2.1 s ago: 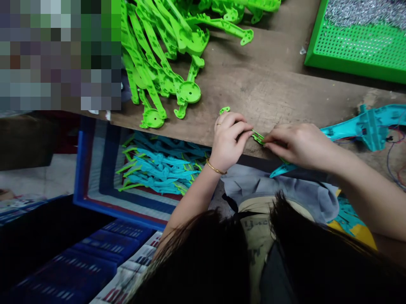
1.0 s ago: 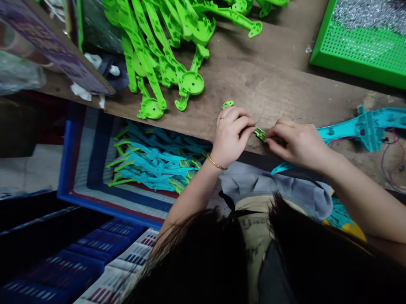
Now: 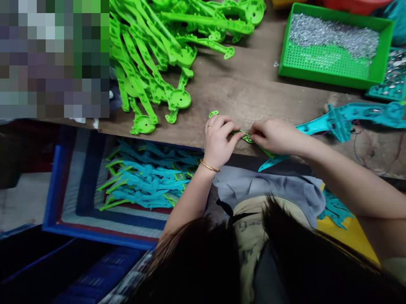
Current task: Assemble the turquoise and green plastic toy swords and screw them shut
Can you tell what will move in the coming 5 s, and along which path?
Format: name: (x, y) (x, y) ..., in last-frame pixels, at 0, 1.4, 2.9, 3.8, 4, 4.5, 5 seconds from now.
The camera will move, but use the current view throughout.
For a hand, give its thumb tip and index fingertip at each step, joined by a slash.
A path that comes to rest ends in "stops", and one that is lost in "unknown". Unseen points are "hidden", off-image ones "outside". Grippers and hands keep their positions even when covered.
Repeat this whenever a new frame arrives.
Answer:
turquoise toy sword body with wires: (338, 122) (338, 122) (338, 122) (343, 120) (342, 121) (345, 116) (347, 114)
left hand: (244, 132)/(239, 133) (248, 151)/(256, 145) (250, 153)/(256, 147) (297, 156)/(289, 137) (297, 156)/(290, 137) (294, 155)/(288, 137) (292, 154)/(287, 137)
right hand: (252, 136)/(252, 139) (274, 139)/(273, 141) (288, 137)/(286, 139) (303, 128)/(296, 130) (303, 128)/(298, 131) (310, 126)/(305, 128) (317, 122)/(312, 127)

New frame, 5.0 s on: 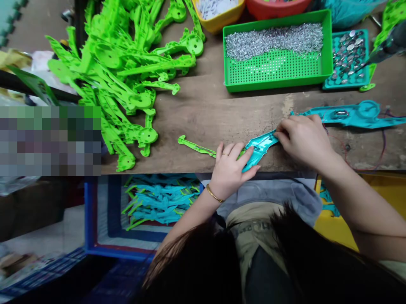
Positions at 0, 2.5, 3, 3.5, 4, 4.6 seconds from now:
green plastic arm base half: (211, 153) (224, 146) (206, 140) (213, 143) (216, 145) (208, 140)
translucent plastic blade: hidden (254, 125) (204, 144) (210, 149) (215, 151) (212, 149)
left hand: (259, 165)/(253, 149) (184, 137)/(187, 129) (182, 139)/(189, 129) (192, 137)/(187, 129) (192, 139)/(190, 130) (198, 146)/(209, 140)
right hand: (280, 129)/(280, 133) (263, 160)/(253, 143) (221, 158)/(214, 146) (225, 161)/(214, 150) (233, 153)/(227, 142) (215, 149)/(214, 143)

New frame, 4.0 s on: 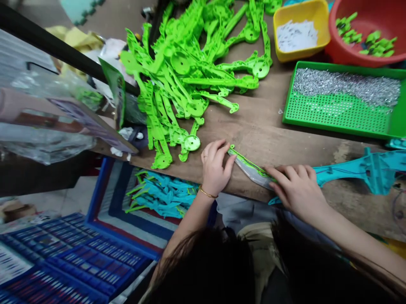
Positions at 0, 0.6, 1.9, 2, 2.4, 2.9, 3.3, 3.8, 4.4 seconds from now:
green plastic arm base half: (254, 167) (247, 160) (257, 168) (257, 166) (257, 165) (258, 165) (259, 164) (259, 166) (260, 169)
green plastic arm cover half: hidden hidden hidden hidden hidden (171, 79) (163, 94) (257, 125) (269, 153)
left hand: (234, 156)/(234, 147) (237, 164)/(249, 161) (240, 102)/(233, 89) (198, 79)/(190, 74) (180, 81)/(154, 60) (201, 103)/(182, 83) (184, 116)/(172, 105) (252, 158)/(240, 153) (235, 157)/(231, 153)
right hand: (272, 182)/(267, 169) (256, 173)/(253, 165) (276, 180)/(272, 167) (276, 180)/(273, 167) (275, 179)/(272, 166) (275, 177)/(273, 166) (274, 178)/(273, 166) (253, 179)/(261, 147) (285, 188)/(280, 165)

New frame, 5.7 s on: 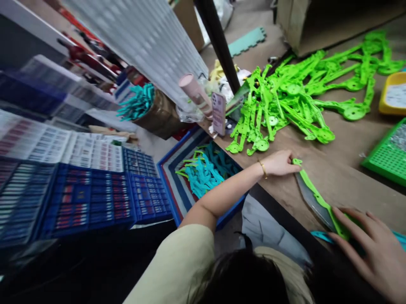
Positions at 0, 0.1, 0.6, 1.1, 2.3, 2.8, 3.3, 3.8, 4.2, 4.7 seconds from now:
turquoise toy sword body with wires: (400, 241) (400, 241) outside outside outside outside outside outside outside outside
green plastic arm base half: (315, 198) (314, 197) (319, 199) (312, 190) (304, 197) (312, 201) (314, 201) (316, 201) (320, 199) (337, 200)
translucent plastic blade: (311, 203) (310, 202) (317, 210) (310, 199) hidden hidden hidden hidden hidden (335, 207)
green plastic arm cover half: (318, 197) (317, 196) (323, 199) (329, 189) (322, 194) (328, 199) (329, 200) (331, 200) (332, 197) (346, 199)
left hand: (301, 170)/(292, 163) (304, 166)/(293, 160) (326, 191)/(307, 180) (314, 179)/(302, 172) (315, 214)/(316, 204) (308, 212)/(312, 204) (309, 213)/(318, 207) (323, 224)/(326, 214) (310, 212)/(316, 203) (311, 197)/(315, 189)
right hand: (335, 237)/(331, 209) (335, 236)/(334, 209) (327, 220)/(329, 206) (315, 201)/(320, 208) (314, 215)/(309, 213) (315, 221)/(310, 216) (319, 221)/(314, 215) (330, 222)/(326, 227) (322, 217)/(317, 214) (327, 208)/(323, 213)

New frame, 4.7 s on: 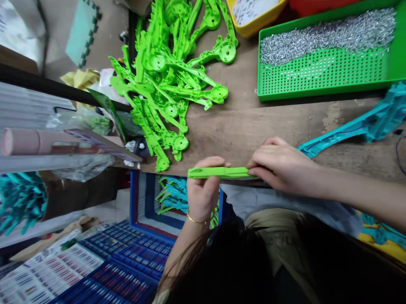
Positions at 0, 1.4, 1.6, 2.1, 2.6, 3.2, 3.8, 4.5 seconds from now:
turquoise toy sword body with wires: (384, 115) (331, 156) stops
green plastic arm base half: (228, 174) (329, 133) stops
translucent plastic blade: (233, 179) (239, 125) stops
green plastic arm cover half: (228, 171) (333, 131) stops
left hand: (225, 176)/(225, 164) (226, 154)/(215, 159) (246, 140)/(232, 137) outside outside outside outside outside
right hand: (249, 171)/(251, 174) outside outside outside outside outside outside outside

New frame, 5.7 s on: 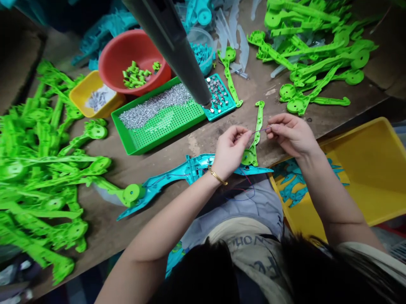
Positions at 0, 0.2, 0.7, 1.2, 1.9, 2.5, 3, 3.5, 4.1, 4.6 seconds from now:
green plastic arm base half: (257, 135) (259, 129) (259, 125) (258, 126) (255, 137) (257, 133) (257, 136) (260, 139) (262, 141) (255, 136)
left hand: (250, 132)/(249, 136) (257, 131)/(258, 133) (257, 135)/(258, 135) (257, 137)/(257, 137) (245, 138)/(248, 137) (251, 138)/(260, 125) (254, 146)/(255, 143) (253, 151)/(253, 149) (254, 153)/(255, 150) (249, 151)/(250, 147)
right hand: (271, 127)/(270, 122) (264, 116)/(265, 115) (259, 114)/(262, 116) (259, 118)/(259, 120) (263, 128)/(255, 121) (259, 135)/(253, 134) (261, 144)/(256, 143) (262, 148)/(259, 148) (263, 152)/(259, 149) (257, 144)/(255, 145)

